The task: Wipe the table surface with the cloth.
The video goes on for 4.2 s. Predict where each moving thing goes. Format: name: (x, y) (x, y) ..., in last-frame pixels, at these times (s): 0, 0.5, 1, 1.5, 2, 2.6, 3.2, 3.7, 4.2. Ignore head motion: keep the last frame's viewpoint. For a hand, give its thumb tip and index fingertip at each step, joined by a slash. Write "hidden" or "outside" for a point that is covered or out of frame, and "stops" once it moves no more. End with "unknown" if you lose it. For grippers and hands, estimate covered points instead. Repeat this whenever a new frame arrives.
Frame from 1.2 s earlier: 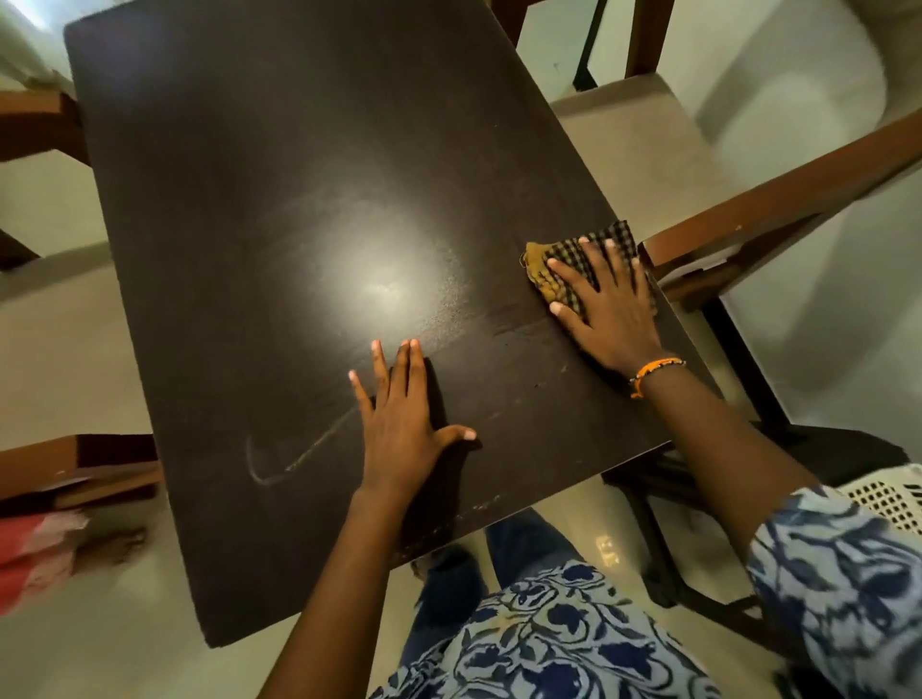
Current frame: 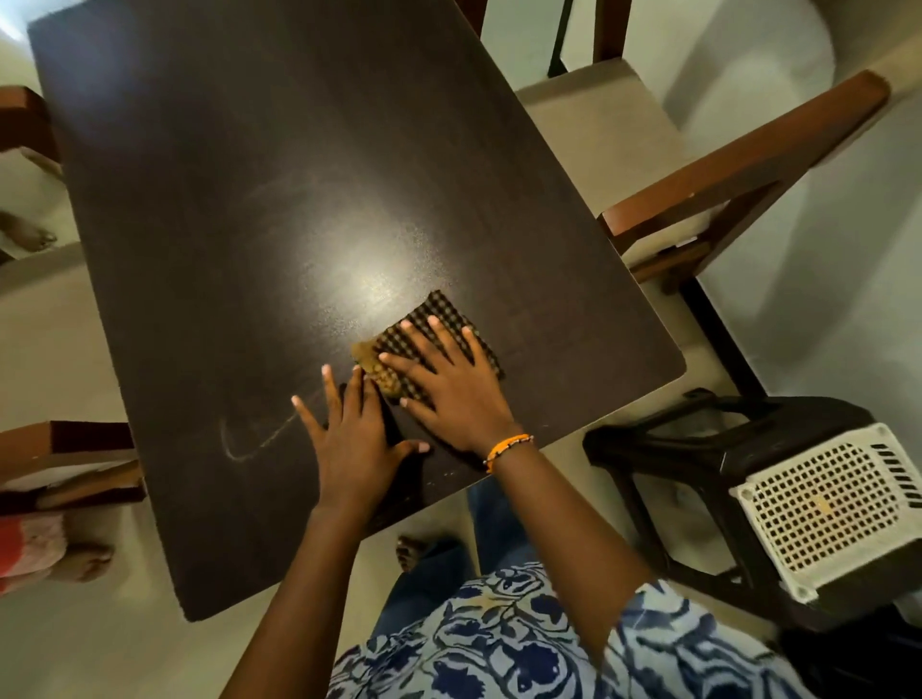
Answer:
black and yellow checkered cloth: (429, 349) (585, 278) (354, 390) (389, 363) (252, 430) (202, 406) (185, 522) (355, 415) (207, 551)
left hand: (424, 434)/(368, 358) (426, 424)/(364, 366) (300, 466)/(248, 420) (230, 510)/(184, 474) (168, 535)/(115, 508) (161, 534)/(121, 519) (164, 595)/(190, 566) (174, 602)/(200, 566) (182, 613)/(181, 584)
right hand: (406, 399)/(387, 351) (551, 304)/(558, 257) (342, 444)/(323, 397) (351, 397)/(354, 345) (248, 481)/(224, 439) (178, 451)/(166, 402) (183, 583)/(145, 542) (322, 451)/(319, 396) (204, 616)/(170, 570)

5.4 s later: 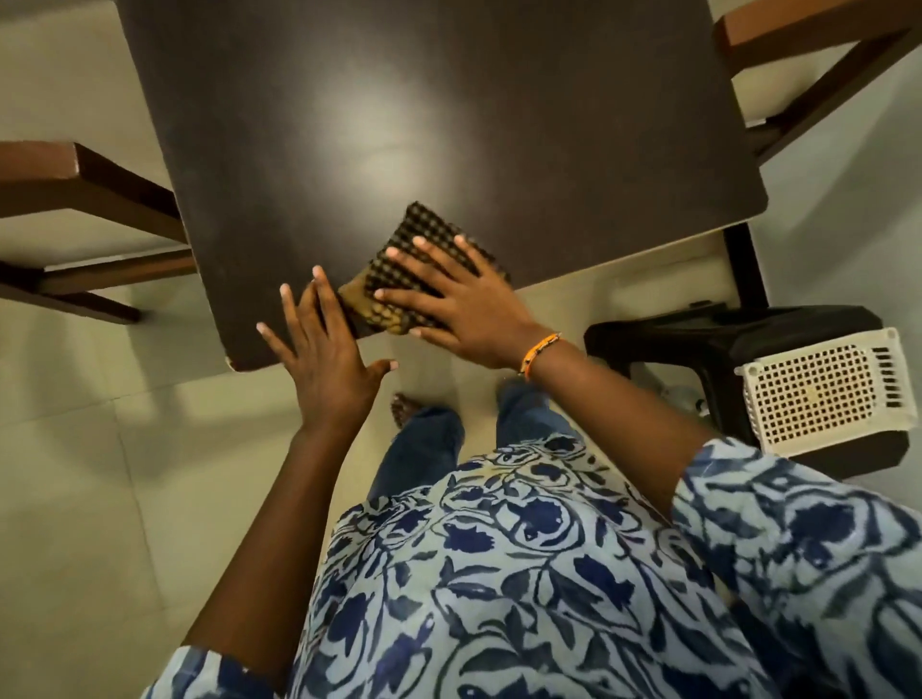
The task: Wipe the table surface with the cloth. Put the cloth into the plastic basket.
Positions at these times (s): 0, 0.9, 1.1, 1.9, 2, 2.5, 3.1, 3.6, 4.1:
black and yellow checkered cloth: (422, 272) (511, 251) (609, 221) (605, 215) (661, 195) (701, 78) (730, 216) (770, 295) (823, 417)
left hand: (398, 357)/(314, 270) (495, 321)/(439, 229) (530, 309)/(485, 212) (550, 293)/(534, 194) (571, 281)/(559, 184) (628, 260)/(610, 157) (675, 240)/(664, 187) (788, 315)/(784, 308) (855, 406)/(831, 396)
right hand: (414, 325)/(387, 285) (492, 306)/(462, 261) (592, 273)/(570, 223) (586, 270)/(563, 222) (640, 248)/(624, 196) (659, 117)/(661, 62) (706, 260)/(710, 213) (741, 331)/(770, 287) (833, 439)/(837, 434)

